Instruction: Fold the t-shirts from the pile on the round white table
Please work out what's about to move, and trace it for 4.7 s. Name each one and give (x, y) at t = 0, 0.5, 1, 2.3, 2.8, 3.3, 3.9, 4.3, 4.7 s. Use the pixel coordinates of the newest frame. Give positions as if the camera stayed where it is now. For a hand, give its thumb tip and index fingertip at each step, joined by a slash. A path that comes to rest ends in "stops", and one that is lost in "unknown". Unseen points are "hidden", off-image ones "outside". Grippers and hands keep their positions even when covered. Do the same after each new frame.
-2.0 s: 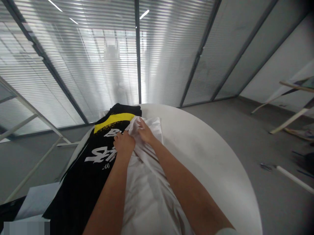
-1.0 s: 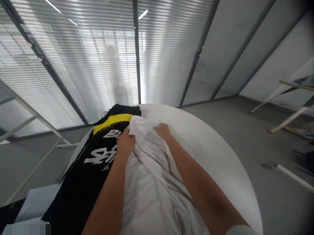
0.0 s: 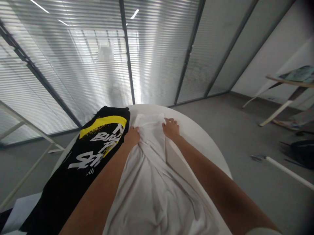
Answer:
white t-shirt: (155, 173) (155, 169) (149, 166) (152, 161) (154, 158) (155, 161) (153, 161) (151, 165) (153, 163)
left hand: (138, 133)/(140, 129) (140, 138)/(141, 131) (136, 133)/(140, 127) (142, 168)/(146, 159) (137, 171)/(142, 158) (148, 171)/(151, 160) (146, 169)/(146, 159) (144, 164)/(150, 150) (144, 164)/(150, 156)
right hand: (164, 125)/(165, 120) (164, 137)/(161, 129) (156, 151)/(156, 141) (160, 157)/(162, 146) (168, 155)/(170, 143) (166, 153)/(163, 151) (163, 158)/(162, 153) (155, 161)/(151, 154) (165, 164)/(161, 155)

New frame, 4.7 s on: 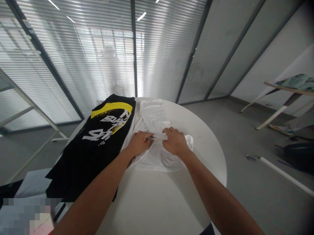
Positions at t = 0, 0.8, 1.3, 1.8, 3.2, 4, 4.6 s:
white t-shirt: (156, 140) (155, 139) (154, 137) (154, 138) (152, 137) (152, 145) (152, 149)
left hand: (148, 140)/(154, 135) (146, 135)/(149, 127) (147, 135)/(148, 125) (141, 128)/(146, 125) unknown
right hand: (167, 140)/(164, 133) (165, 139)/(162, 129) (162, 134)/(160, 131) (165, 141)/(156, 135) (165, 155)/(148, 147) (158, 141)/(156, 138) (157, 142)/(157, 142)

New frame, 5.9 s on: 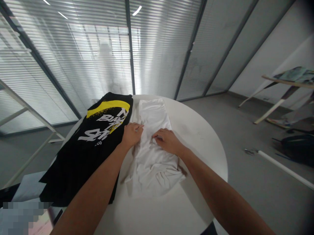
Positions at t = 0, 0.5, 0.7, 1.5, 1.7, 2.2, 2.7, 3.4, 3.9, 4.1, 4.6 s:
white t-shirt: (149, 148) (150, 148) (150, 148) (151, 145) (154, 142) (152, 133) (153, 126) (151, 122) stops
left hand: (141, 127)/(144, 127) (146, 132)/(149, 129) (142, 129)/(146, 126) (141, 131)/(143, 125) (149, 140)/(152, 133) (144, 133)/(146, 127) (145, 133)/(148, 129) (143, 142)/(144, 130) (148, 142)/(148, 129) (146, 134)/(146, 137) (140, 123)/(142, 126)
right hand: (157, 139)/(153, 138) (157, 138)/(154, 137) (158, 138)/(154, 137) (156, 136)/(155, 129) (158, 134)/(158, 126) (158, 135)/(158, 131) (161, 130)/(160, 130) (160, 133)/(157, 131) (158, 130)/(158, 130) (157, 134)/(158, 129) (168, 131)/(169, 129)

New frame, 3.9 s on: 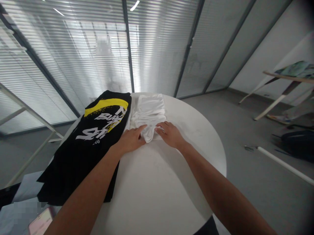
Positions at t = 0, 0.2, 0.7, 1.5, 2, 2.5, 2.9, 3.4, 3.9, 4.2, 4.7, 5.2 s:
white t-shirt: (149, 119) (149, 120) (150, 121) (150, 123) (150, 126) (150, 126) (149, 128) stops
left hand: (146, 140)/(147, 127) (144, 132)/(144, 135) (138, 121)/(141, 124) (135, 122)/(134, 130) (135, 125)/(139, 126) (139, 142)/(145, 145) (131, 142)/(138, 146) (134, 136)/(135, 147) (131, 143)/(139, 142) (135, 144)/(140, 143) (130, 134)/(135, 131) (133, 143)/(136, 147)
right hand: (157, 128)/(157, 128) (156, 131)/(156, 126) (167, 129)/(168, 126) (170, 125)/(171, 124) (165, 140)/(162, 135) (172, 133)/(168, 128) (169, 149)/(162, 146) (173, 149)/(166, 147) (174, 152)/(169, 150) (162, 154)/(159, 149) (164, 149)/(153, 143) (167, 146)/(165, 147)

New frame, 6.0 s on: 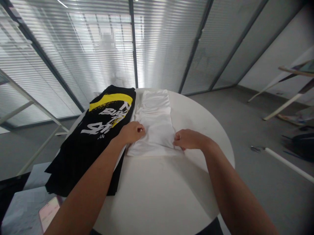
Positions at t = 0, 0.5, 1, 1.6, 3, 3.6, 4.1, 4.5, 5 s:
white t-shirt: (156, 127) (156, 129) (156, 143) (158, 158) (159, 169) stops
left hand: (144, 131)/(143, 133) (151, 134)/(152, 130) (146, 129)/(148, 133) unknown
right hand: (176, 143)/(181, 147) (173, 139)/(174, 139) (168, 135)/(169, 140) (166, 132)/(167, 137) (173, 125)/(171, 118) (172, 124)/(171, 113) (174, 120)/(176, 111) (174, 120)/(176, 111) (173, 118)/(173, 118)

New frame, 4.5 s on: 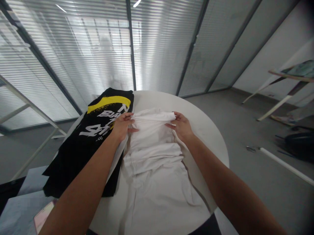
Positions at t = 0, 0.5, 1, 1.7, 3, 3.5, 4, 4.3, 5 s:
left hand: (136, 121)/(133, 115) (131, 124)/(134, 117) (131, 119)/(131, 118) (134, 125)/(135, 120) (133, 124)/(134, 117) (134, 125)/(133, 127) (134, 120)/(133, 116) (133, 117)/(132, 112) (132, 119)/(131, 116)
right hand: (171, 121)/(173, 113) (170, 119)/(169, 120) (172, 123)/(168, 121) (170, 128)/(164, 124) (166, 127)/(165, 117) (166, 126)/(165, 118) (167, 124)/(166, 120) (171, 117)/(173, 116) (173, 122)/(172, 119)

